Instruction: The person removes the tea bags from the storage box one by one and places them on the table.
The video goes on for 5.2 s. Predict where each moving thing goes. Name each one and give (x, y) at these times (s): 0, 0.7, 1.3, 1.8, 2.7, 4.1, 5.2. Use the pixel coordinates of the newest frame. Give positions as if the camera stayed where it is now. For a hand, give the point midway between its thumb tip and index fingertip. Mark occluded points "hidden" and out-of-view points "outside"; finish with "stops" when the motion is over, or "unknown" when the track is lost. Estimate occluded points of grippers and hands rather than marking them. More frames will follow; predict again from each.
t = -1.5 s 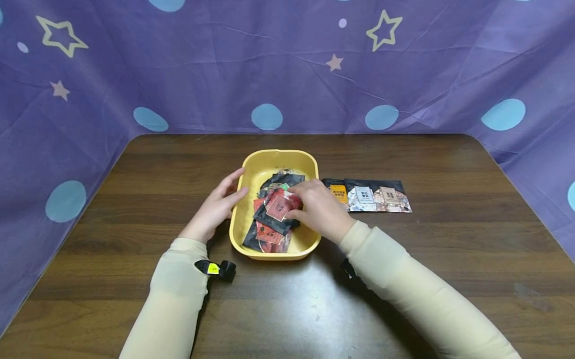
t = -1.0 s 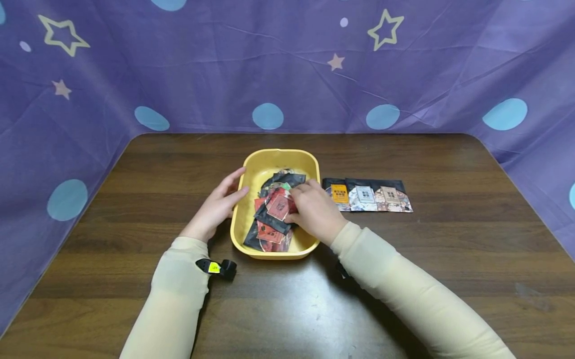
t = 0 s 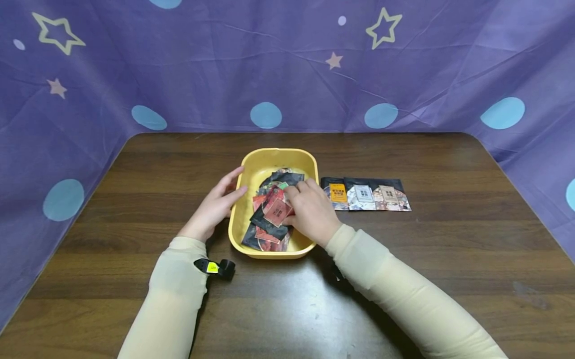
crimson tea bag with pink label: (276, 210) (276, 203) (286, 202) (304, 195) (348, 191) (341, 219) (339, 222)
right hand: (279, 210) (275, 196) (285, 188) (311, 178) (357, 174) (344, 202) (344, 213)

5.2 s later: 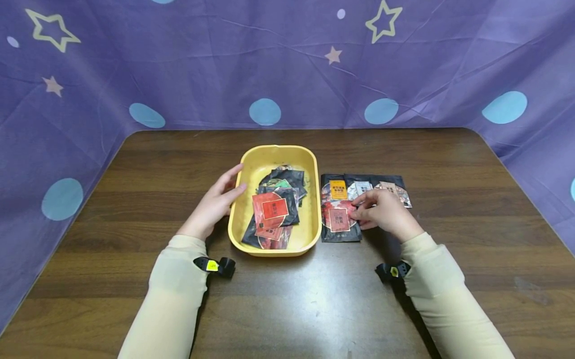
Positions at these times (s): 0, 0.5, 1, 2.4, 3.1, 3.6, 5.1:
bright red tea bag: (275, 208) (275, 208) (275, 208) (273, 208) (272, 209) (271, 209) (302, 179)
right hand: (344, 210) (348, 207) (328, 209) (268, 210) (265, 214) (265, 213) (310, 177)

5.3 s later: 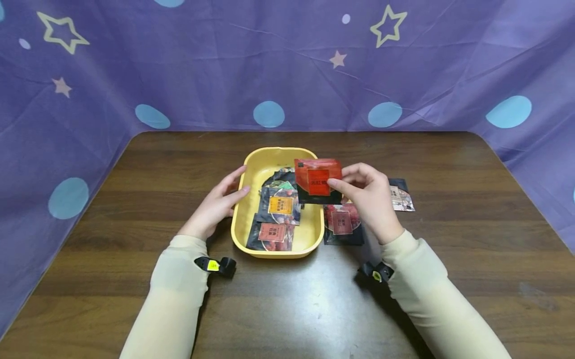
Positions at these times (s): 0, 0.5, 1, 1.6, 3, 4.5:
bright red tea bag: (319, 182) (352, 187) (377, 190) (383, 210) (376, 223) (376, 222)
right hand: (328, 178) (358, 179) (379, 177) (384, 198) (373, 213) (319, 189)

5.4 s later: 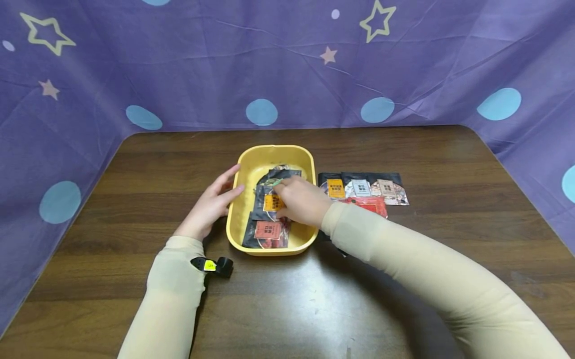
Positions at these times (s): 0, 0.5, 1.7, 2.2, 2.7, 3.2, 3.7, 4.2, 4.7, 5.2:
dark tea bag with orange label: (274, 202) (273, 202) (268, 194) (280, 179) (311, 169) (326, 177) (343, 181) (362, 190) (383, 200) (397, 209)
right hand: (268, 205) (269, 203) (268, 190) (287, 177) (318, 168) (335, 172) (352, 167) (369, 176) (390, 188) (402, 196)

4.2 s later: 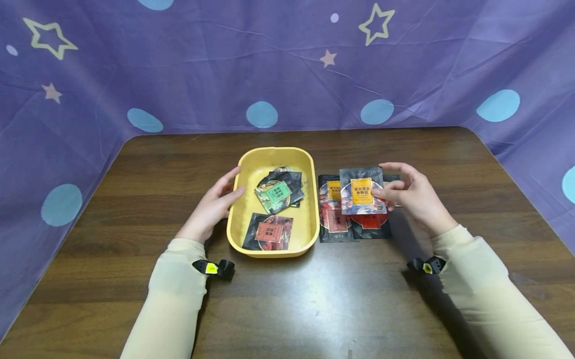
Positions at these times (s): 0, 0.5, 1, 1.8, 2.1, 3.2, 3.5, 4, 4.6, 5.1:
dark tea bag with orange label: (362, 191) (383, 202) (397, 210) (398, 218) stops
right hand: (369, 178) (390, 189) (402, 198) (402, 207) (401, 207) (398, 215) (386, 206) (352, 191) (323, 190) (293, 199)

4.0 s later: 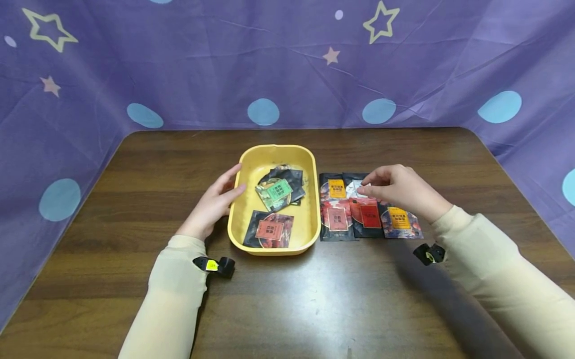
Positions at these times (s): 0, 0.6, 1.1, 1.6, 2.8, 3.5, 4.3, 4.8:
right hand: (353, 190) (324, 188) (294, 198) (268, 220) (271, 228) (270, 219) stops

